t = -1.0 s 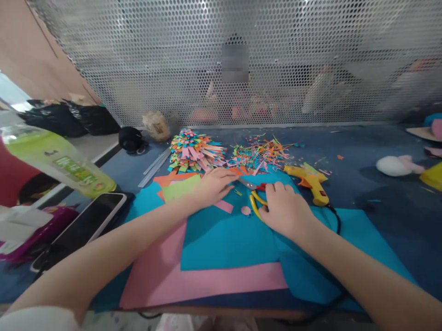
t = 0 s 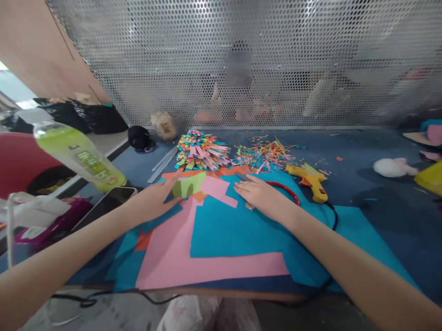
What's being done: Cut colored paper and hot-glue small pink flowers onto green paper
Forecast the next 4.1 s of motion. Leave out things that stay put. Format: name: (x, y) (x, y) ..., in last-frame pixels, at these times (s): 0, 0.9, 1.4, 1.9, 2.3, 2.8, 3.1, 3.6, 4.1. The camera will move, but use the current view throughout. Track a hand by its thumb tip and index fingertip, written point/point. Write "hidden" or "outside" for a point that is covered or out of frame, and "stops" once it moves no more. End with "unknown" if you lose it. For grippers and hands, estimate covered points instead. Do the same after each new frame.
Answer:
light green paper sheet: (182, 176) (166, 155) (164, 146) (198, 169) (200, 172) (202, 172) (204, 172) (204, 173) (199, 171)
scissors with yellow and red handles: (276, 191) (276, 191) (276, 191) (276, 191) (276, 191) (276, 191) (276, 191) (276, 191) (265, 195)
right hand: (244, 198)/(236, 192) (261, 160)/(255, 162) (261, 160)/(251, 157) (243, 180)/(234, 173) (246, 174)/(239, 176) (261, 189)/(272, 195) unknown

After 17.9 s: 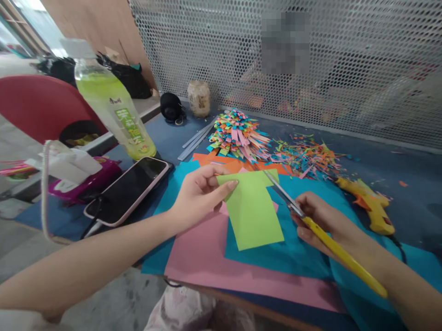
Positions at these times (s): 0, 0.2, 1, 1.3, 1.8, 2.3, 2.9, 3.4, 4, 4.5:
light green paper sheet: (253, 210) (262, 213) (263, 212) (261, 209) (268, 220) (267, 256) (261, 239) stops
scissors with yellow and red handles: hidden (314, 227) (312, 227) (312, 226) (324, 206) (305, 217) (305, 213) (300, 218) (294, 225) (297, 225)
left hand: (242, 181)/(229, 181) (245, 191)/(232, 191) (248, 191)/(230, 193) (248, 187)/(229, 191) (254, 196)/(241, 198) (264, 225)/(259, 222) (244, 196)/(245, 192) (275, 222)/(267, 222) (267, 220)/(265, 220) (266, 220)/(265, 223)

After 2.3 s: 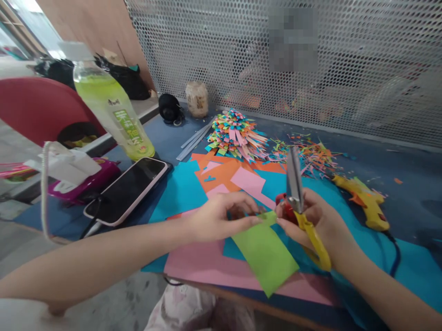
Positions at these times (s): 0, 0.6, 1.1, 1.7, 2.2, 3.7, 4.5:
light green paper sheet: (264, 252) (256, 234) stops
scissors with yellow and red handles: (300, 213) (301, 210) (296, 215) (290, 222) (293, 221) (296, 219) (296, 217)
left hand: (261, 223)/(256, 220) (242, 194)/(242, 190) (272, 219)/(265, 219) (264, 217)/(262, 218) (263, 217)/(262, 220) (269, 221)/(270, 214) (268, 216)/(267, 209)

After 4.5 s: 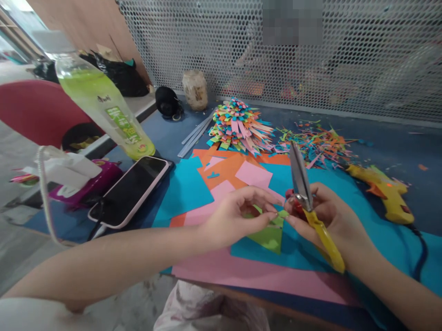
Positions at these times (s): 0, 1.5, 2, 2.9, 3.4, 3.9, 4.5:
scissors with yellow and red handles: (311, 215) (313, 214) (307, 228) stops
small green paper piece: (282, 214) (279, 204) (262, 180) (264, 188) stops
left hand: (278, 215)/(277, 207) (279, 209)/(272, 213) (260, 182)/(255, 189) (265, 190)/(257, 198) (266, 192)/(257, 198) (266, 192)/(258, 198) (266, 188)/(257, 196)
right hand: (279, 221)/(298, 204) (283, 218)/(300, 201) (281, 226)/(291, 204) (280, 228)/(291, 211) (284, 227)/(292, 211) (284, 230)/(294, 214) (279, 232)/(292, 215)

